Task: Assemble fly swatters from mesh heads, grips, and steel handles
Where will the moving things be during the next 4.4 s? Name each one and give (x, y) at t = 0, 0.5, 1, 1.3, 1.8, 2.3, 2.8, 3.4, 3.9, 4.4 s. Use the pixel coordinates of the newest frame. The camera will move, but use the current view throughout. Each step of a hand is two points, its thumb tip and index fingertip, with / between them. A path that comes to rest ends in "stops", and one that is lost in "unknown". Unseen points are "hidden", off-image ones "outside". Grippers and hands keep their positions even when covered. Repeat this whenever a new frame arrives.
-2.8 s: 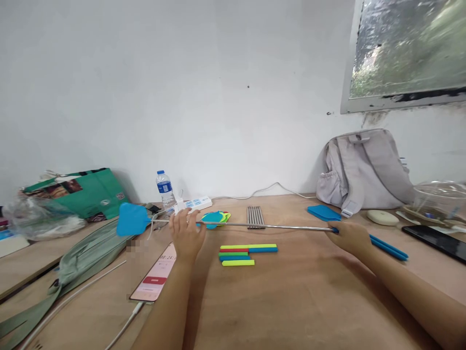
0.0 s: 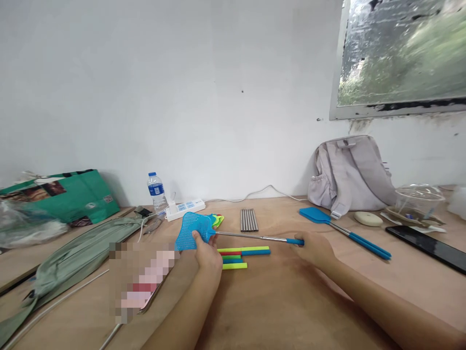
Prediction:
blue telescopic fly swatter: (249, 236) (245, 241) (254, 246) (252, 249) (260, 237) (318, 208) (342, 219) (344, 224) stops
left hand: (193, 232)/(201, 227) (194, 233)/(201, 227) (217, 231)/(222, 227) (218, 232)/(223, 228) (234, 233)/(234, 228) (215, 231)/(218, 228) (209, 231)/(211, 230) (208, 232)/(211, 232) (211, 233)/(213, 231) (213, 233)/(215, 232)
right hand: (298, 245)/(302, 251) (287, 256)/(294, 264) (282, 265)/(286, 273) (280, 270)/(280, 278) (284, 252)/(277, 247) (335, 221)/(336, 218) (356, 224)/(362, 226) (356, 228)/(366, 233) (363, 223)/(361, 225) (330, 225)/(326, 225)

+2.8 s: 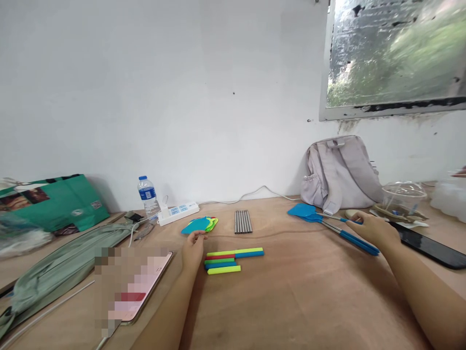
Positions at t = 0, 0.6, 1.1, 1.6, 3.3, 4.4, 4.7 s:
right hand: (346, 221)/(352, 223) (346, 226)/(356, 230) (353, 220)/(351, 223) (321, 224)/(318, 224) (269, 264)/(259, 255) (257, 235)/(250, 231) (256, 235)/(251, 230)

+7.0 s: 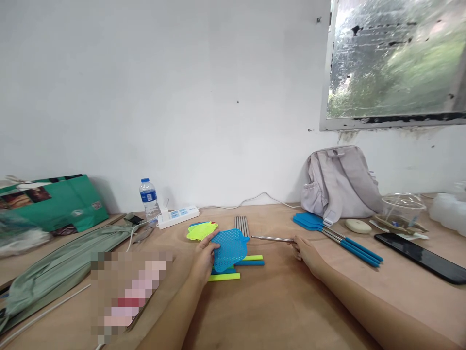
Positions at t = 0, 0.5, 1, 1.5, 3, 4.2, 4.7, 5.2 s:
blue mesh swatter head: (230, 248) (231, 250) (231, 248) (231, 250) (222, 252) (198, 241) (187, 244) (187, 244)
telescopic steel rod: (273, 238) (272, 240) (272, 241) (270, 244) (263, 250) (253, 251) (242, 242) (241, 242)
left hand: (220, 245)/(219, 230) (221, 246)/(220, 230) (222, 246)/(219, 230) (224, 240)/(215, 225) (229, 252)/(222, 238) (243, 253)/(242, 250) (229, 246)/(229, 243) (229, 245)/(229, 242)
right hand: (293, 237)/(292, 245) (292, 239)/(290, 246) (291, 239)/(291, 246) (286, 242)/(291, 247) (282, 246)/(291, 258) (277, 246)/(267, 261) (268, 271)/(259, 261) (266, 272)/(260, 267)

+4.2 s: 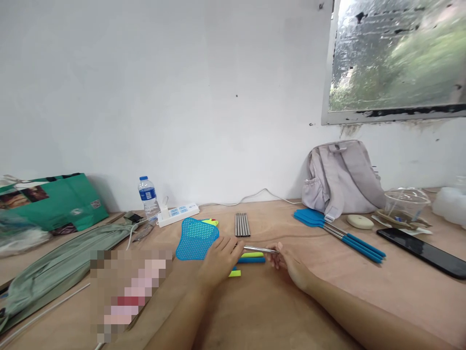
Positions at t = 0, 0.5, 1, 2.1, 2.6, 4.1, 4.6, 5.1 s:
blue mesh swatter head: (197, 239) (186, 242) (186, 242) (191, 244) (193, 244) (209, 257) (214, 242) (207, 233)
telescopic steel rod: (253, 249) (242, 240) (242, 239) (248, 245) (250, 249) (259, 264) (263, 251) (254, 245)
blue handle grip: (252, 260) (252, 260) (252, 264) (281, 251) (279, 254) (273, 268) (276, 255) hidden
left hand: (243, 250)/(242, 247) (229, 243)/(229, 240) (229, 243)/(229, 240) (237, 248)/(237, 247) (239, 251)/(238, 250) (259, 267)/(259, 264) (250, 255)/(259, 245) (227, 244)/(235, 240)
right hand: (278, 243)/(268, 258) (268, 268)/(260, 258) (267, 269)/(260, 264) (273, 253)/(269, 250) (272, 255)/(269, 254) (269, 269)/(259, 265) (271, 258)/(263, 248) (276, 255)/(273, 255)

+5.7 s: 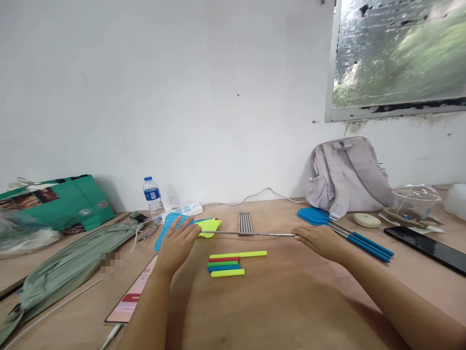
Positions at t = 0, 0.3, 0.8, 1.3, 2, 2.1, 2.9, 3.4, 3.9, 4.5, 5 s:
blue mesh swatter head: (173, 231) (175, 224) (132, 240) (107, 242) (98, 243) (101, 243) (60, 244) (55, 263) (44, 263) (42, 259) (38, 255)
telescopic steel rod: (251, 233) (249, 233) (218, 242) (220, 237) (218, 236) (218, 236) (192, 242) (193, 251) stops
blue handle grip: hidden hidden hidden hidden (309, 232) (310, 231) (296, 239) (296, 240) (294, 238) (318, 248) (322, 246)
left hand: (194, 233)/(202, 233) (224, 238)/(230, 230) (231, 244)/(240, 241) (204, 238)/(215, 236) (199, 241)/(202, 236) (201, 240)/(202, 236) (241, 245)/(251, 237) (242, 249)/(260, 239) (241, 246)/(255, 238) (256, 254)/(267, 246) (253, 254)/(266, 244)
right hand: (297, 238)/(292, 238) (289, 241)/(287, 240) (281, 248)/(277, 246) (295, 237)/(294, 238) (310, 236)/(310, 236) (312, 232)/(315, 235) (295, 238)/(300, 246) (297, 240)/(303, 246) (298, 238)/(303, 243) (283, 251)/(285, 255) (288, 249)/(287, 253)

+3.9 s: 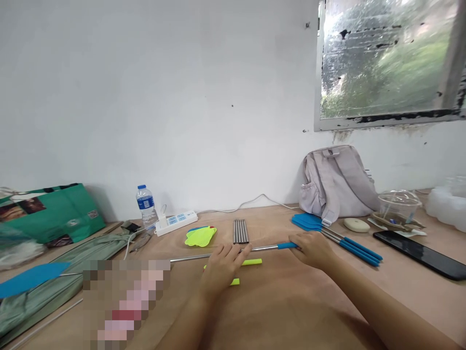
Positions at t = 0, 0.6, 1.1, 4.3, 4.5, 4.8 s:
blue mesh swatter head: (31, 279) (29, 274) (25, 270) (179, 247) (180, 248) (202, 243)
telescopic steel rod: (186, 259) (186, 264) (185, 261) (251, 244) (253, 245) (254, 252)
blue handle grip: (288, 245) (312, 255) (316, 253) (314, 244) (314, 244) (292, 258)
left hand: (237, 255)/(251, 246) (252, 263)/(262, 254) (248, 262)/(262, 252) (169, 248)/(165, 250) (170, 246)/(168, 245) (188, 244)/(185, 243)
right hand: (292, 245)/(298, 250) (278, 258)/(280, 263) (283, 256)/(282, 261) (307, 246)/(310, 241) (308, 246)/(312, 241) (296, 264)/(293, 257)

